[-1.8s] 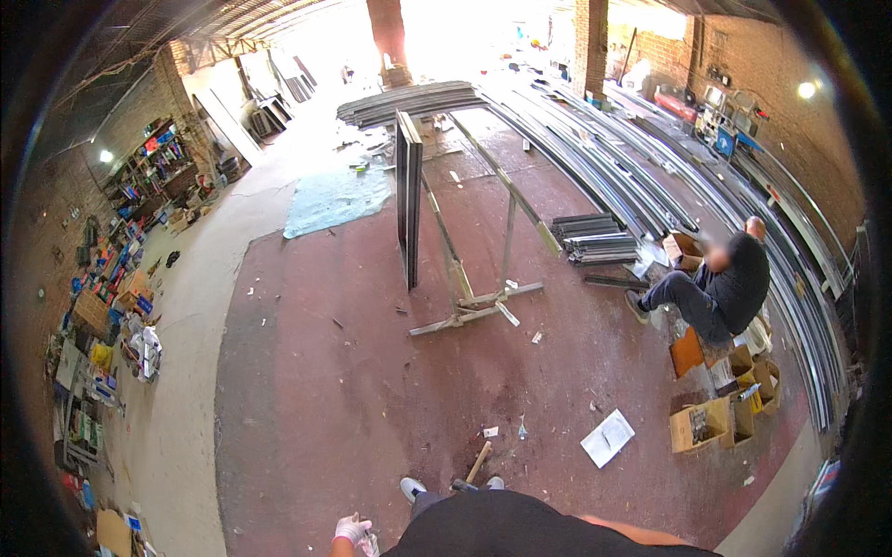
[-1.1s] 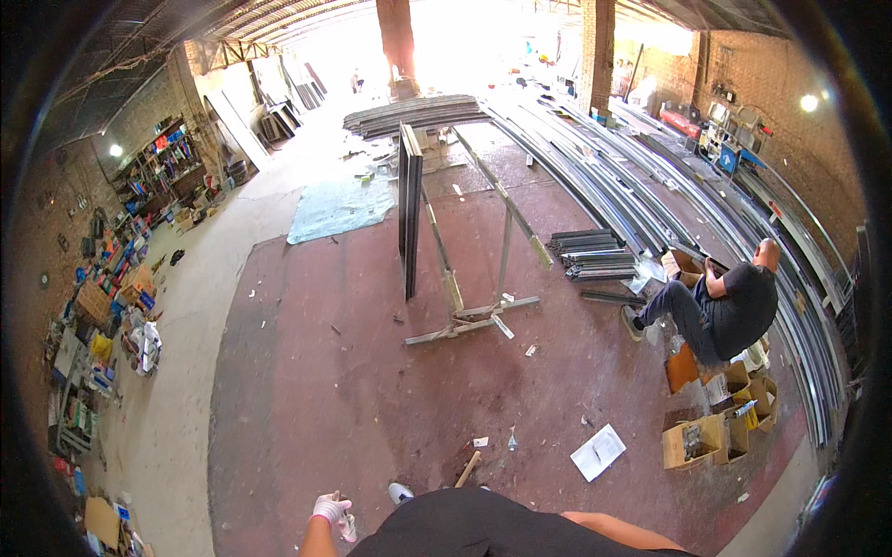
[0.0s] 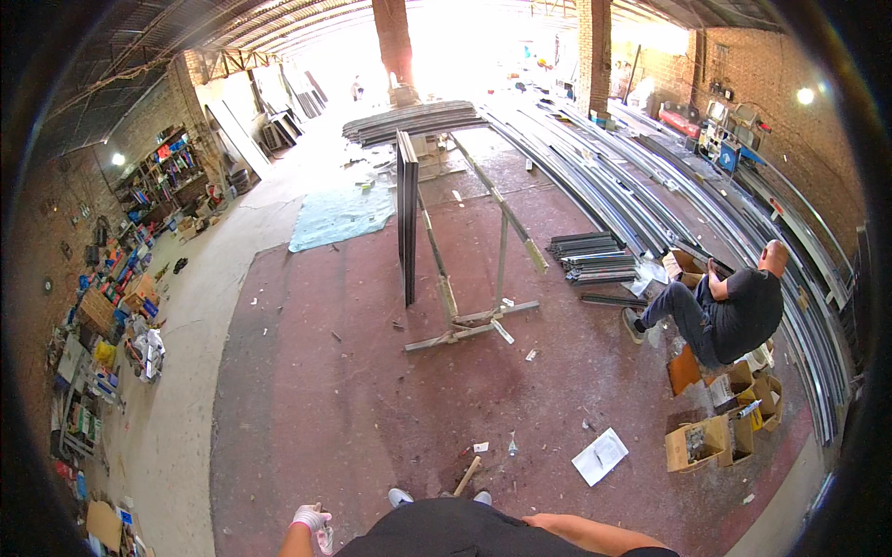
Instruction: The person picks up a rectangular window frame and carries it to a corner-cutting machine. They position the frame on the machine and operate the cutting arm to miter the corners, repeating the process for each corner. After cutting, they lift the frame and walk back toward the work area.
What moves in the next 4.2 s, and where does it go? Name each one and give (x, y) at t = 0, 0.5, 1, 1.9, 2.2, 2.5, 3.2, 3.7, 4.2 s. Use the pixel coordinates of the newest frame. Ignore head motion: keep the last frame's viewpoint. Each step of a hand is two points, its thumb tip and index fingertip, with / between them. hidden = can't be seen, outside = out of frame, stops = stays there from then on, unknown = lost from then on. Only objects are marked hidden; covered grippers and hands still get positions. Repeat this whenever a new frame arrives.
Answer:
left hand: (332, 516)/(323, 512) (338, 510)/(334, 508) (335, 511)/(323, 502) (342, 506)/(337, 507) (343, 509)/(339, 507) (341, 490)/(338, 484) (388, 426)/(410, 432) (414, 470)/(413, 471) (421, 486)/(422, 490)
right hand: (524, 537)/(515, 523) (517, 526)/(505, 524) (513, 522)/(510, 515) (511, 516)/(510, 519) (510, 512)/(511, 512) (533, 517)/(528, 518) (458, 458)/(451, 456) (455, 455)/(447, 458) (425, 486)/(426, 482)

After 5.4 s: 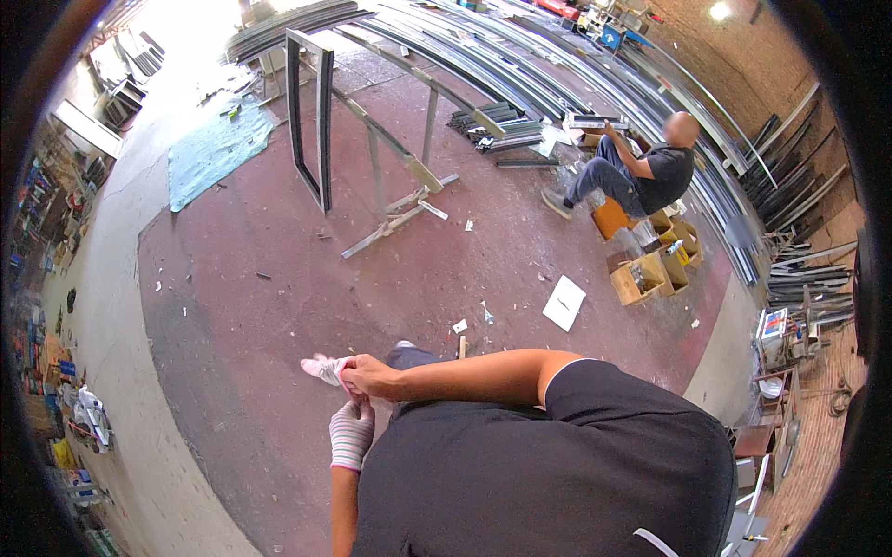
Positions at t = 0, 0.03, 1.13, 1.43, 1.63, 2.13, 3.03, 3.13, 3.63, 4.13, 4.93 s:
left hand: (366, 403)/(367, 407) (363, 400)/(368, 405) (267, 320)/(265, 334) (247, 279)/(246, 282) (251, 269)/(251, 271) (249, 232)/(248, 239) (301, 131)/(305, 128) (318, 112)/(324, 105) (294, 151)/(305, 142) (289, 160)/(298, 154) (289, 136)/(288, 142)
right hand: (344, 380)/(342, 386) (340, 377)/(338, 383) (202, 292)/(204, 297) (218, 233)/(227, 224) (227, 228)/(237, 233) (380, 141)/(387, 142) (394, 101)/(405, 101) (363, 98)/(370, 102) (289, 178)/(295, 179) (279, 190)/(277, 181) (291, 107)/(284, 110)

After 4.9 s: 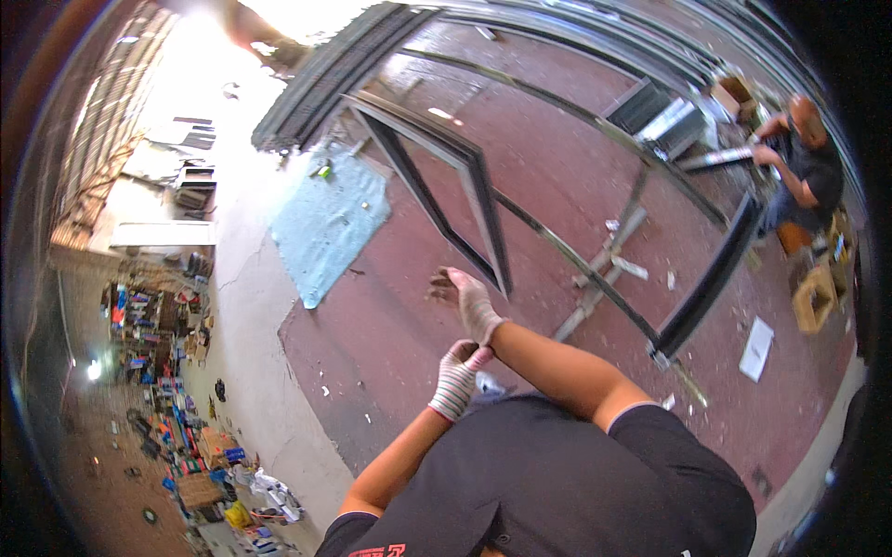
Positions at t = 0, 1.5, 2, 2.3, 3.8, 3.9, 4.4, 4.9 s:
rectangular aluminum window frame: (435, 188) (435, 188) (435, 188) (435, 188) (446, 196) (439, 201) (414, 222) (375, 234)
left hand: (485, 350)/(482, 345) (338, 333)/(342, 328) (346, 269)/(348, 265) (351, 233)/(355, 228) (377, 164)/(374, 158) (368, 173)/(365, 169) (336, 224)/(334, 216) (321, 231)/(320, 219)
right hand: (451, 269)/(439, 269) (299, 287)/(300, 305) (329, 216)/(327, 226) (443, 237)/(446, 239) (516, 254)/(539, 262) (517, 261)/(543, 267) (506, 250)/(529, 248) (440, 264)/(467, 264)

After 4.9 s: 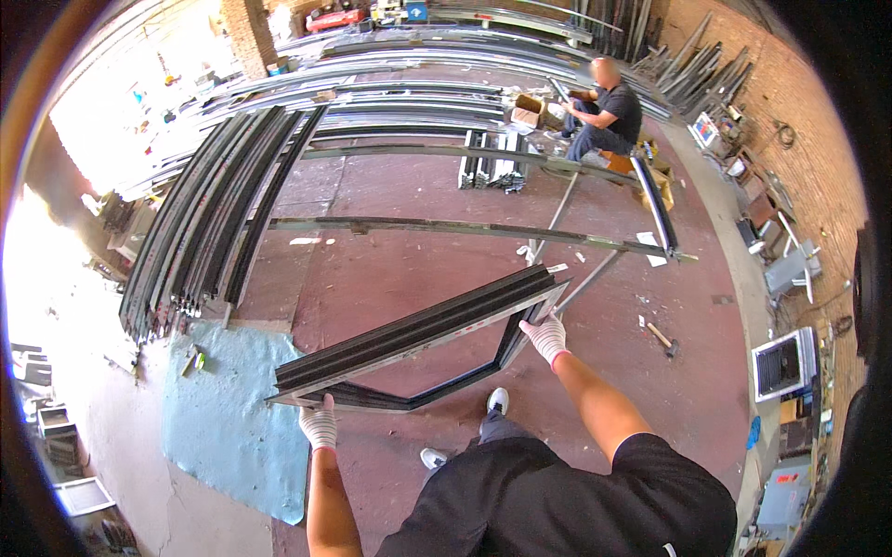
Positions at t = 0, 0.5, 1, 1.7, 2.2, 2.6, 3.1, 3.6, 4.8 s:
rectangular aluminum window frame: (421, 351) (436, 368) (464, 369) (468, 354) (475, 390) (474, 367) (494, 387) (506, 435) (559, 481)
left hand: (328, 397)/(311, 386) (335, 372)/(324, 357) (358, 377)/(343, 357) (369, 379)/(358, 373) (382, 399)/(380, 389) (377, 390)/(364, 394) (393, 407)/(372, 407) (375, 455)/(362, 460) (437, 443)/(414, 440)
right hand: (519, 324)/(536, 310) (543, 374)/(558, 366) (560, 380)/(570, 374) (552, 371)/(560, 370) (561, 391)/(559, 385) (551, 413)/(559, 412) (554, 468)/(562, 476) (563, 517)/(556, 528) outside

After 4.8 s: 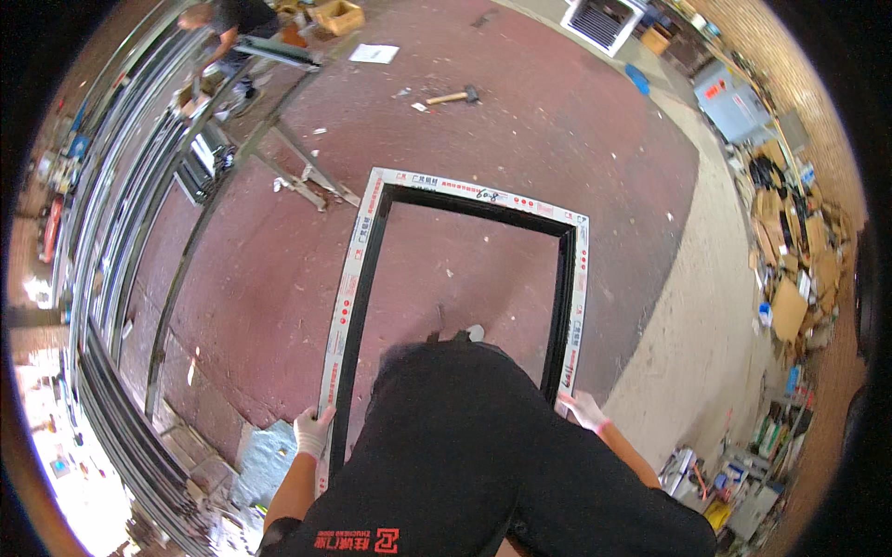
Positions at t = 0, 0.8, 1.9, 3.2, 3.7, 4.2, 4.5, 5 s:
rectangular aluminum window frame: (457, 315) (544, 214) (666, 152) (741, 126) (751, 114) (757, 104) stops
left hand: (331, 405)/(320, 420) (424, 204)/(404, 193) (609, 91)/(597, 89) (709, 77)/(705, 74) (726, 67)/(721, 65) (736, 62)/(732, 61) (731, 61)/(728, 59) (729, 65)/(725, 63)
right hand: (555, 394)/(552, 398) (581, 330)/(581, 339) (680, 225)/(673, 236) (749, 171)/(746, 178) (759, 152)/(757, 158) (767, 143)/(765, 148) stops

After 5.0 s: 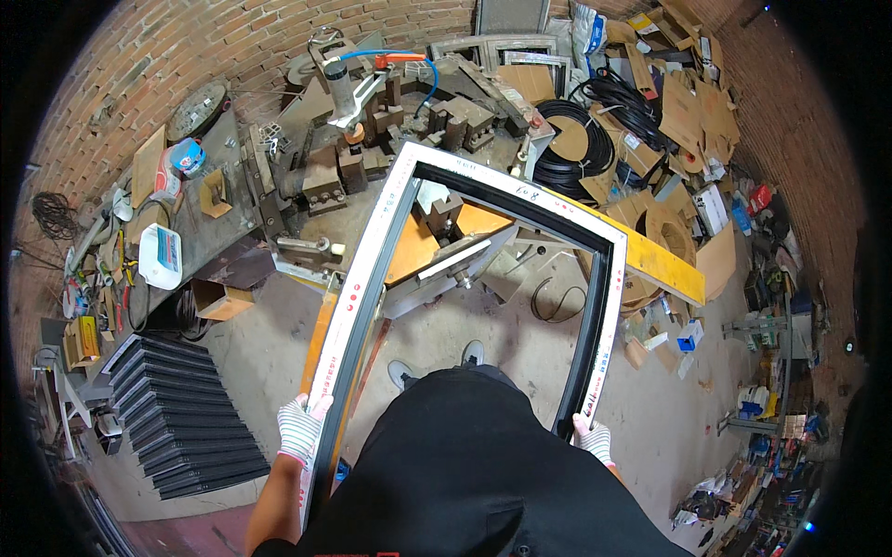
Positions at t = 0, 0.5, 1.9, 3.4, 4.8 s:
rectangular aluminum window frame: (468, 320) (470, 314) (475, 300) (441, 220) (436, 218)
left hand: (329, 400)/(323, 405) (325, 396)/(312, 400) (343, 391)/(306, 358) (399, 221)/(371, 220) (401, 237)/(373, 237)
right hand: (576, 417)/(573, 428) (575, 409)/(576, 421) (585, 388)/(592, 390) (470, 198)/(484, 181) (474, 207)/(490, 191)

